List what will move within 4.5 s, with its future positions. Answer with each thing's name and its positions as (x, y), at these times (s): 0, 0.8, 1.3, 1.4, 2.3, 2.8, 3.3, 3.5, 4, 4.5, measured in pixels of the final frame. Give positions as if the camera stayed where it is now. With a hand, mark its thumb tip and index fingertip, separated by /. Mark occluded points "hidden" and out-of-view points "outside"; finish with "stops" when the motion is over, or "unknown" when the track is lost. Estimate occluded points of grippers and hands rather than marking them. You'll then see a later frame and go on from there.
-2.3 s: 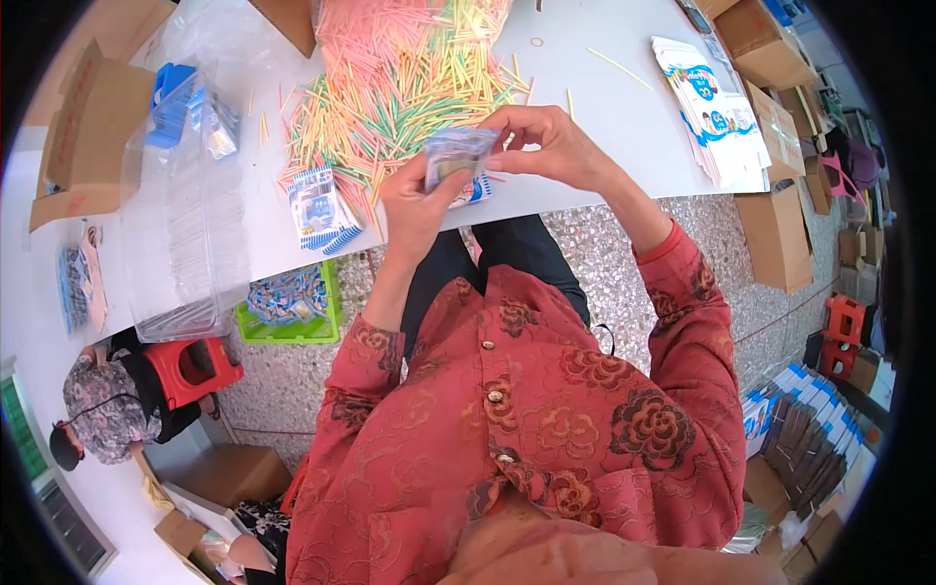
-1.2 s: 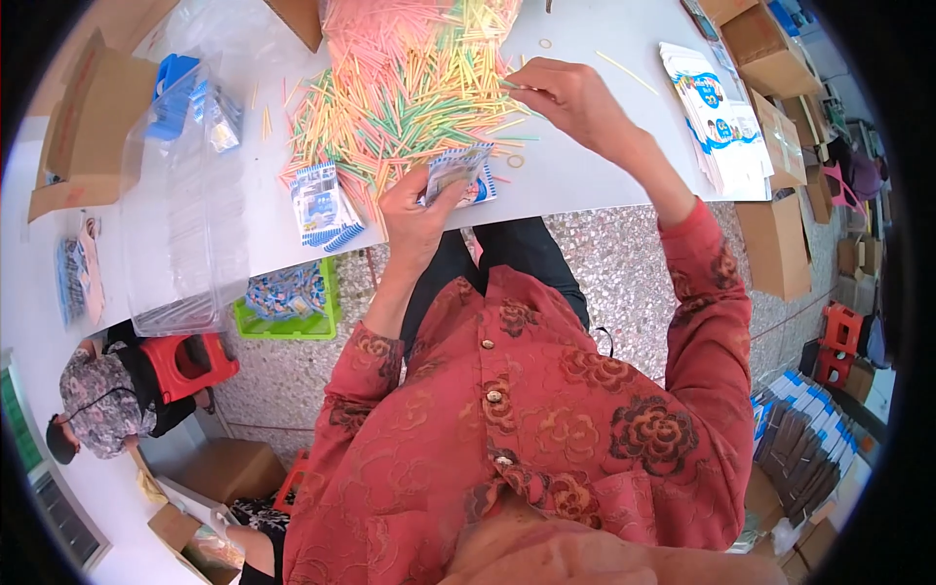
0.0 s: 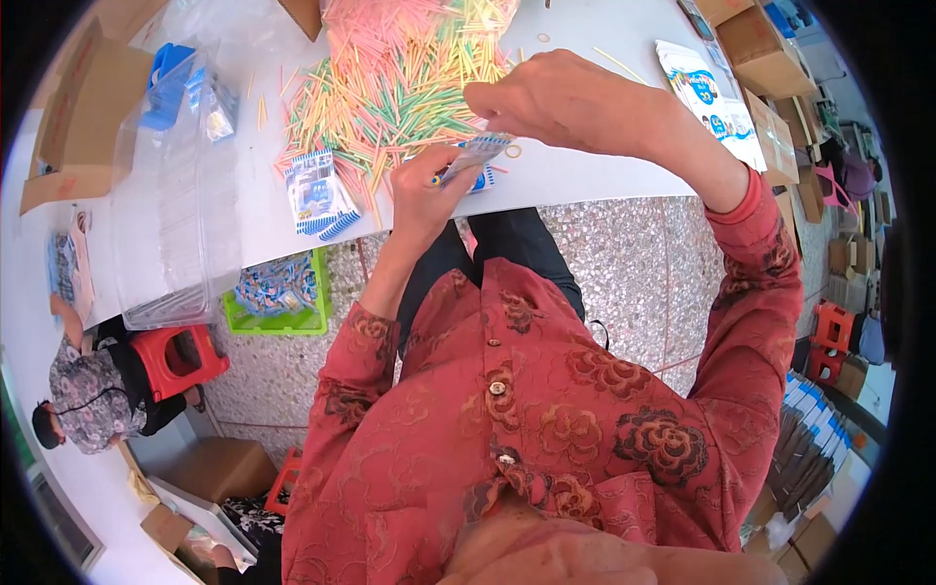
small clear packet with blue striped edges: (471, 158) (471, 149) (470, 140) (476, 140) (471, 137) (546, 112) (603, 118) stops
small clear packet with blue striped edges: (313, 190) (313, 190) (313, 190) (313, 190) (313, 190) (313, 190) (313, 190) (320, 189) (323, 180) (413, 189)
left hand: (472, 171)/(465, 157) (485, 165)/(482, 144) (481, 159)/(477, 141) (482, 162)/(479, 144) (483, 147)/(476, 131) (476, 132)/(462, 111) (311, 167)/(279, 165) (316, 179)/(288, 176) (309, 176)/(298, 176) (412, 184)/(405, 182)
right hand: (503, 124)/(500, 102) (470, 95)/(441, 90) (497, 89)/(482, 89) (496, 88)/(483, 87) (499, 140)/(482, 96) (548, 120)/(543, 106) (603, 120)/(614, 104) (606, 112)/(621, 89) (469, 128)/(463, 93) (420, 168)/(422, 151)

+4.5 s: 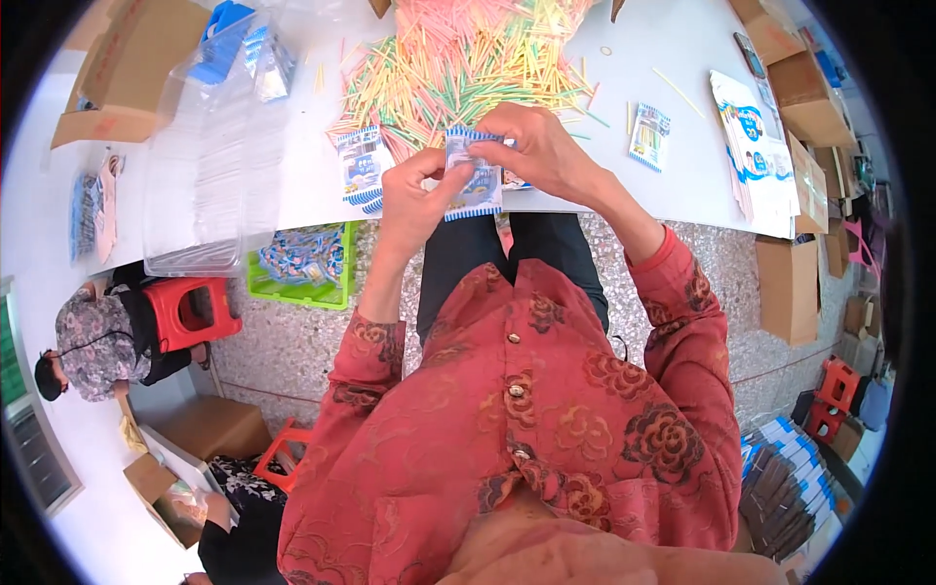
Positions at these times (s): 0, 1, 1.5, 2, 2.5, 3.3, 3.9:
small clear packet with blue striped edges: (472, 173) (497, 173) (516, 213) (519, 199) (487, 170) (434, 173) (444, 171)
left hand: (466, 170)/(457, 168) (489, 185)/(478, 186) (506, 218)/(497, 216) (516, 208)/(512, 196) (490, 186)/(487, 178) (442, 190)/(439, 177) (450, 186)/(449, 179)
right hand: (476, 156)/(480, 140) (522, 174)/(516, 148) (535, 223)/(530, 208) (536, 214)/(535, 205) (530, 101)/(524, 85) (468, 135)/(459, 123) (488, 110)/(482, 97)

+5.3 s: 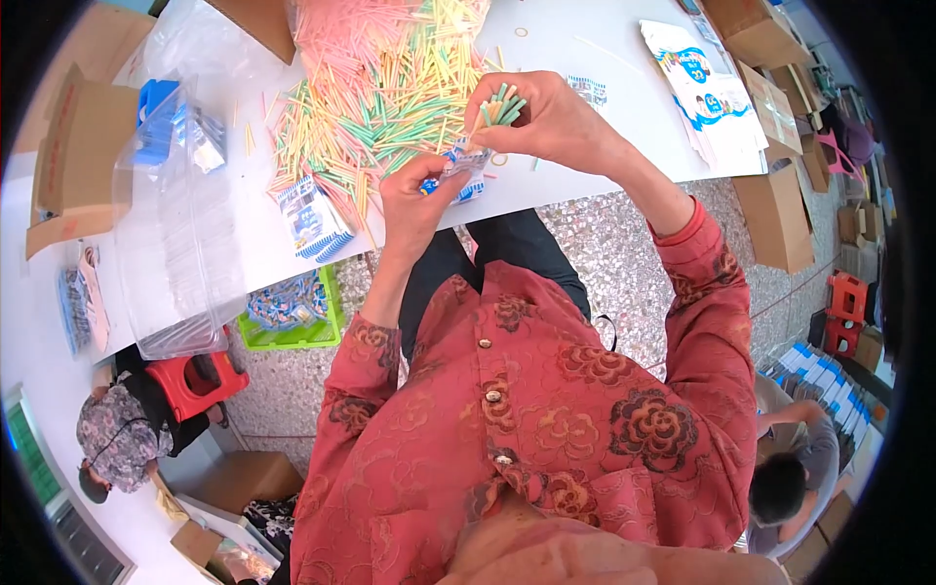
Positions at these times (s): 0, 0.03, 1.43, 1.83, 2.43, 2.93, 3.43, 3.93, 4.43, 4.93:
small clear packet with blue striped edges: (462, 168) (462, 168) (462, 135) (465, 142) (456, 136) (461, 146) (465, 157) (457, 159) (442, 155) (442, 147)
bunch of green and yellow candy straws: (497, 113) (497, 113) (469, 120) (466, 142) (459, 148) (468, 156) (469, 165) (462, 171) (449, 165) (452, 159)
single green candy straw: hidden hidden (539, 154) (539, 154) (539, 154) (506, 133) (473, 114) (470, 127) hidden hidden
left hand: (460, 177)/(455, 168) (461, 177)/(456, 168) (462, 152)/(457, 142) (462, 153)/(458, 141) (448, 152)/(444, 135) (452, 161)/(448, 146) (457, 169)/(455, 153) (446, 166)/(446, 152) (423, 159)/(434, 151) (424, 167)/(428, 155)
right hand: (476, 138)/(475, 128) (477, 138)/(474, 127) (450, 56)/(426, 79) (437, 80)/(444, 87) (514, 107)/(497, 84) (535, 143)/(523, 136) (486, 113)/(472, 90) (482, 111)/(464, 98) (463, 109)/(440, 74) (461, 135)/(471, 132)

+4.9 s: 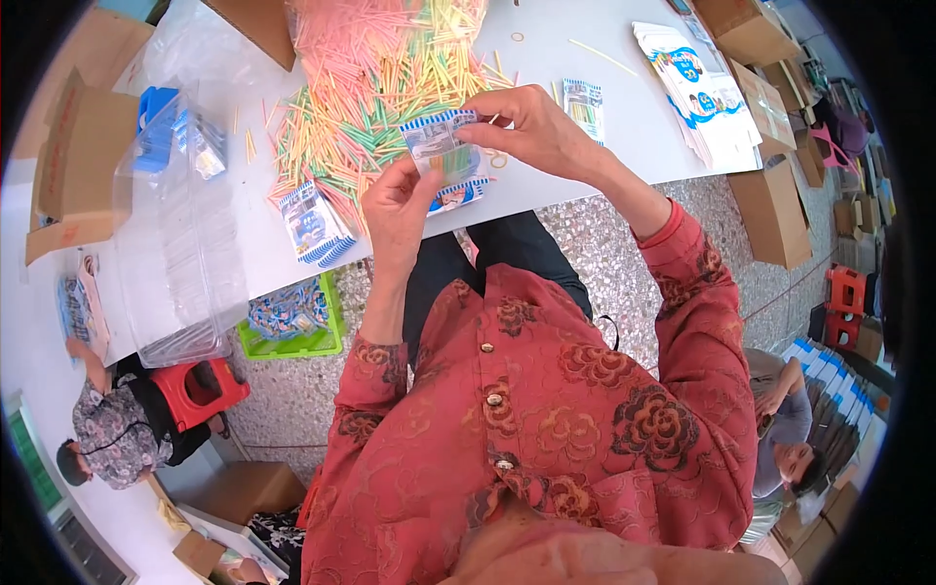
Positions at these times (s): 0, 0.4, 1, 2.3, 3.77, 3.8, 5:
small clear packet with blue striped edges: (445, 149) (392, 151) (422, 153) (466, 176) (578, 117) stops
bunch of green and yellow candy straws: (455, 161) (402, 161) (434, 163) (471, 184) hidden hidden hidden
left hand: (427, 169)/(430, 157) (394, 177)/(391, 164) (423, 178)/(422, 168) (451, 188)/(450, 177) (326, 193)/(315, 183) (314, 196)/(298, 188) (288, 214)/(280, 214)
right hand: (463, 137)/(472, 134) (500, 110)/(496, 103) (488, 109)/(491, 104) (478, 142)/(470, 131) (573, 120)/(587, 109) (580, 121)/(594, 104) (505, 158)/(493, 146)

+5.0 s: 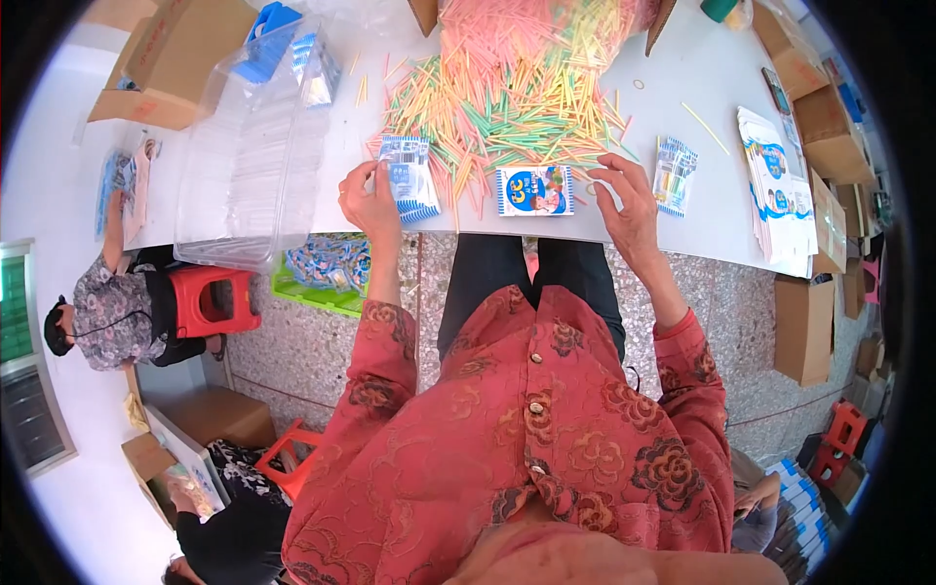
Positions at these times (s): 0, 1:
small clear packet with blue striped edges: (408, 175) (523, 192)
left hand: (381, 167)/(373, 163) (512, 212)/(504, 202)
right hand: (601, 189)/(595, 173) (536, 187)/(533, 173)

